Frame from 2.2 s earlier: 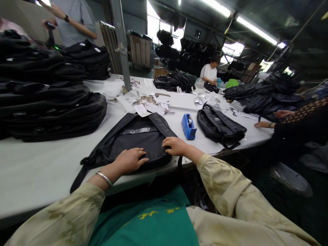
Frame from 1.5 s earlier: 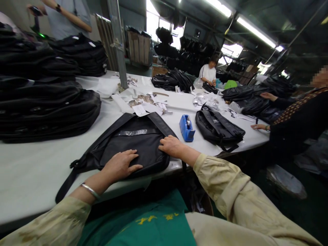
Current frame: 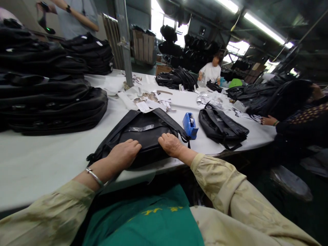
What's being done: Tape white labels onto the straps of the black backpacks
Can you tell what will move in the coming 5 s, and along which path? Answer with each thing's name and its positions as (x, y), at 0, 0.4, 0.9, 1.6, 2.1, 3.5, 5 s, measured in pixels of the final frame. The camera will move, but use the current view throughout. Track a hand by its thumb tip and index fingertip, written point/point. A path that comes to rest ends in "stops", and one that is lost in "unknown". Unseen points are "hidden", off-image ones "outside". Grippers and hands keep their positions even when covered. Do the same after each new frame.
left hand: (139, 153)/(140, 151) (148, 144)/(150, 144) (154, 146)/(152, 146) (169, 138)/(166, 139) (168, 142)/(167, 143) (123, 154)/(129, 154) (116, 164)/(128, 154)
right hand: (163, 142)/(161, 142) (167, 153)/(166, 150) (166, 154)/(162, 148) (164, 160)/(163, 149) (173, 141)/(172, 144) (146, 155)/(143, 141) (128, 167)/(126, 159)

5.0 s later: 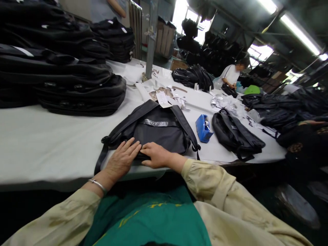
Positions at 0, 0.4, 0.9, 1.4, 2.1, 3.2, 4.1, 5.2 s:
black backpack with white hang tag: (154, 134) (154, 132) (154, 131) (157, 131) (148, 138) (157, 147) (160, 147) (149, 140)
left hand: (131, 155)/(142, 146) (138, 157)/(143, 148) (151, 153)/(154, 142) (156, 157)/(163, 146) (136, 163)/(154, 156) (182, 100)/(193, 108) (182, 68)/(190, 79) (161, 157)/(162, 154)
right hand: (142, 160)/(141, 151) (159, 152)/(158, 139) (159, 149)/(160, 135) (192, 135)/(192, 130) (194, 99)/(196, 103) (186, 114)/(184, 117) (177, 124)/(176, 128) (168, 135)/(164, 127)

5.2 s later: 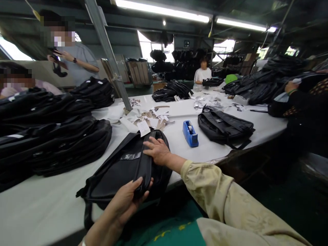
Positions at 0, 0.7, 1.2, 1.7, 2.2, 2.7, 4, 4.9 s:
black backpack with white hang tag: (131, 169) (126, 169) (124, 169) (121, 168) (122, 170) hidden (116, 176) (117, 179)
white label strip with brown back: hidden hidden (161, 126) (161, 124) (162, 169) (153, 176) (148, 161) (135, 168)
left hand: (144, 181)/(145, 179) (147, 169)/(149, 166) unknown
right hand: (151, 156)/(145, 151) (161, 162)/(162, 160) (159, 132)/(160, 133) (161, 126)/(162, 128) (168, 169)/(167, 171) (145, 168)/(145, 169) (153, 159)/(147, 158) (130, 166)/(127, 167)

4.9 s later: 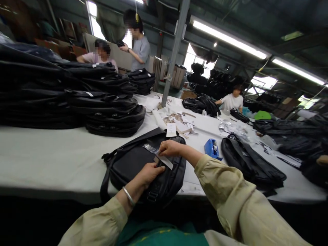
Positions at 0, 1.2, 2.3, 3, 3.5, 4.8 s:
black backpack with white hang tag: (148, 163) (147, 162) (146, 161) (148, 161) (151, 159) (153, 158)
left hand: (167, 167)/(164, 169) (163, 160)/(159, 167) (160, 163)/(160, 169) (160, 161)/(160, 164) (165, 166)/(162, 167) (165, 165)/(163, 165)
right hand: (161, 156)/(158, 156) (157, 158)/(156, 156) (158, 161)/(160, 161) (159, 166)/(157, 164) (161, 167)/(162, 165) (167, 163)/(172, 167)

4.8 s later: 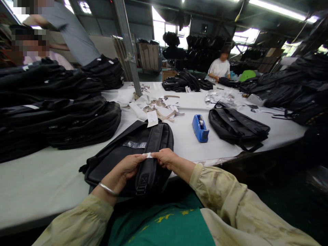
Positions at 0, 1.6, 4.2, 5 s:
black backpack with white hang tag: (132, 156) (136, 153) (130, 159) (131, 162)
white label strip with brown back: (149, 155) (154, 151) (144, 155) (163, 149)
left hand: (149, 158)/(148, 158) (149, 158)/(148, 159) (149, 153)/(148, 157) (100, 145)/(103, 150)
right hand: (151, 155)/(157, 157) (204, 140)/(205, 139) (155, 151)/(160, 159) (167, 156)/(172, 161)

